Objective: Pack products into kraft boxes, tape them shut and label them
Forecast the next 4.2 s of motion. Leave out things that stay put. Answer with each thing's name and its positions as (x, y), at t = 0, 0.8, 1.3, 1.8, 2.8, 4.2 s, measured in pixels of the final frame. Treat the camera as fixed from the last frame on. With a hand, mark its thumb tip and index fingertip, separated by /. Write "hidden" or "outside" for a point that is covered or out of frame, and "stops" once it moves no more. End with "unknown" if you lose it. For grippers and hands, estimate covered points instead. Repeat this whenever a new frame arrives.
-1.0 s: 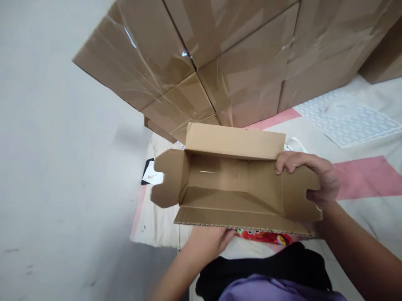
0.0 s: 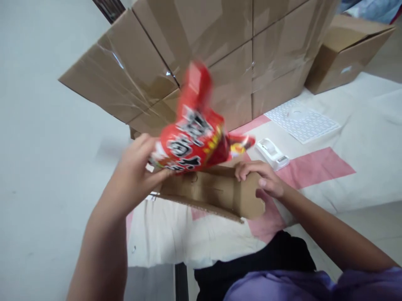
long kraft box with tape marks: (210, 189) (196, 200) (211, 184) (227, 189) (226, 191) (213, 176)
red snack packet: (195, 134) (193, 185) stops
left hand: (177, 172)/(174, 159) (140, 208)/(158, 189) (175, 192)/(170, 180) (185, 194)/(174, 180) (213, 210)/(216, 192) (210, 194)/(206, 178)
right hand: (262, 184)/(247, 183) (244, 221)/(227, 201) (238, 183)/(230, 160) unknown

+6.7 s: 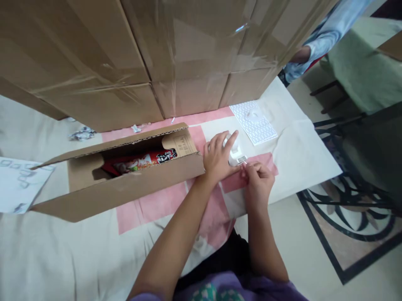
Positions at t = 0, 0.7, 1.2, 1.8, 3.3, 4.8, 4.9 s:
long kraft box with tape marks: (126, 171) (126, 171) (126, 171) (126, 171) (126, 171) (142, 167) (141, 167)
left hand: (244, 160)/(235, 132) (242, 160)/(236, 131) (243, 160)/(235, 131) (240, 160)/(234, 130) (243, 163)/(240, 166) (124, 186)/(113, 170) (124, 186)/(113, 164)
right hand: (246, 162)/(250, 176) (240, 163)/(250, 175) (241, 164)/(249, 176) (239, 163)/(245, 176) (240, 168)/(242, 182) (151, 170)/(136, 148) (151, 171)/(135, 148)

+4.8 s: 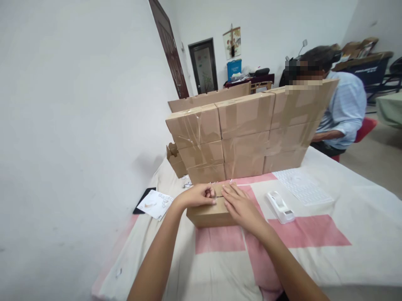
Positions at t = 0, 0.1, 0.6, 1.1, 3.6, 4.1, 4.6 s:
long kraft box with tape marks: (214, 207) (213, 207) (211, 206) (214, 205) (206, 199) stops
sheet of blue-bordered labels: (305, 187) (305, 187) (305, 187) (305, 187) (317, 191) (314, 187) (303, 162)
piece of clear tape: (214, 195) (214, 195) (213, 198) (211, 203) stops
left hand: (217, 204)/(212, 198) (217, 204)/(212, 196) (216, 202)/(211, 187) (218, 207)/(214, 189) unknown
right hand: (226, 201)/(219, 191) (226, 202)/(219, 191) (226, 202)/(219, 192) (225, 201)/(219, 195) (325, 183)/(328, 181) (328, 177)/(327, 182) (318, 171)/(318, 183)

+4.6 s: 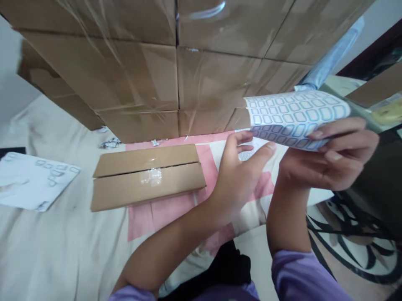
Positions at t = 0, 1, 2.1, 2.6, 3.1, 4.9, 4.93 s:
sheet of blue-bordered labels: (295, 120) (197, 76) (187, 115) (230, 123) (250, 139) (273, 173) (273, 174)
left hand: (272, 143)/(258, 136) (166, 77)/(170, 74) (229, 144)/(250, 115) (227, 144)/(240, 131) (218, 146)/(227, 136) unknown
right hand: (334, 135)/(318, 153) (260, 102)/(265, 77) (235, 130)/(220, 136) (231, 138)/(221, 140) (230, 143)/(224, 146) (298, 189)/(302, 185) (298, 187)/(305, 182)

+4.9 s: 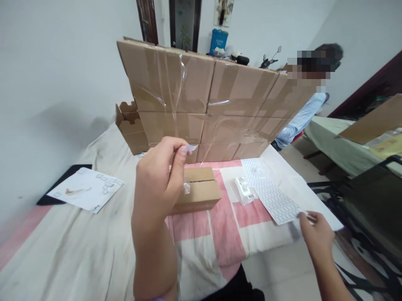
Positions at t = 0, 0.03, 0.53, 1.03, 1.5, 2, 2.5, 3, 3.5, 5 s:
long kraft box with tape marks: (192, 189) (192, 189) (192, 189) (192, 189) (192, 189) (192, 189) (192, 189) (192, 189) (219, 184) (212, 182)
sheet of blue-bordered labels: (276, 199) (277, 200) (274, 199) (258, 176) (255, 172) stops
small white label sticker: (191, 149) (192, 148) (208, 159) (196, 148) (176, 142) (164, 137) (204, 144) (215, 158) (230, 174) hidden
left hand: (183, 148)/(191, 153) (185, 148)/(192, 153) (202, 157)/(201, 163) (189, 150)/(190, 161) (169, 147)/(173, 157) (158, 142)/(163, 154) (197, 145)/(198, 155) (214, 156)/(210, 161) (229, 169)/(222, 171) (220, 169)/(213, 169)
right hand: (299, 213)/(303, 211) (298, 211)/(305, 207) (263, 170)/(270, 161) (259, 196)/(257, 186) (245, 167)/(248, 162) unknown

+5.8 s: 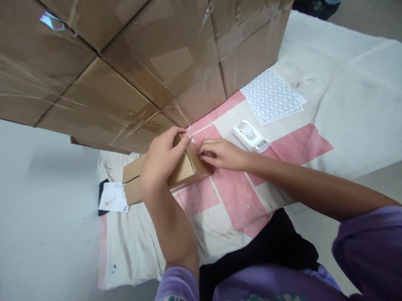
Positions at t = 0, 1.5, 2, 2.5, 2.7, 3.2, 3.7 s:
long kraft box with tape marks: (166, 171) (172, 148) hidden hidden hidden hidden hidden
open kraft box with notched flaps: (91, 145) (91, 145) (91, 145) (91, 145) (80, 143) (40, 176) outside
left hand: (190, 135)/(190, 135) (147, 142)/(128, 107) (144, 188)/(146, 187) (112, 172)/(107, 171) (132, 149)/(112, 147) (114, 161)/(99, 169) unknown
right hand: (202, 157)/(200, 159) (215, 175)/(205, 114) unknown

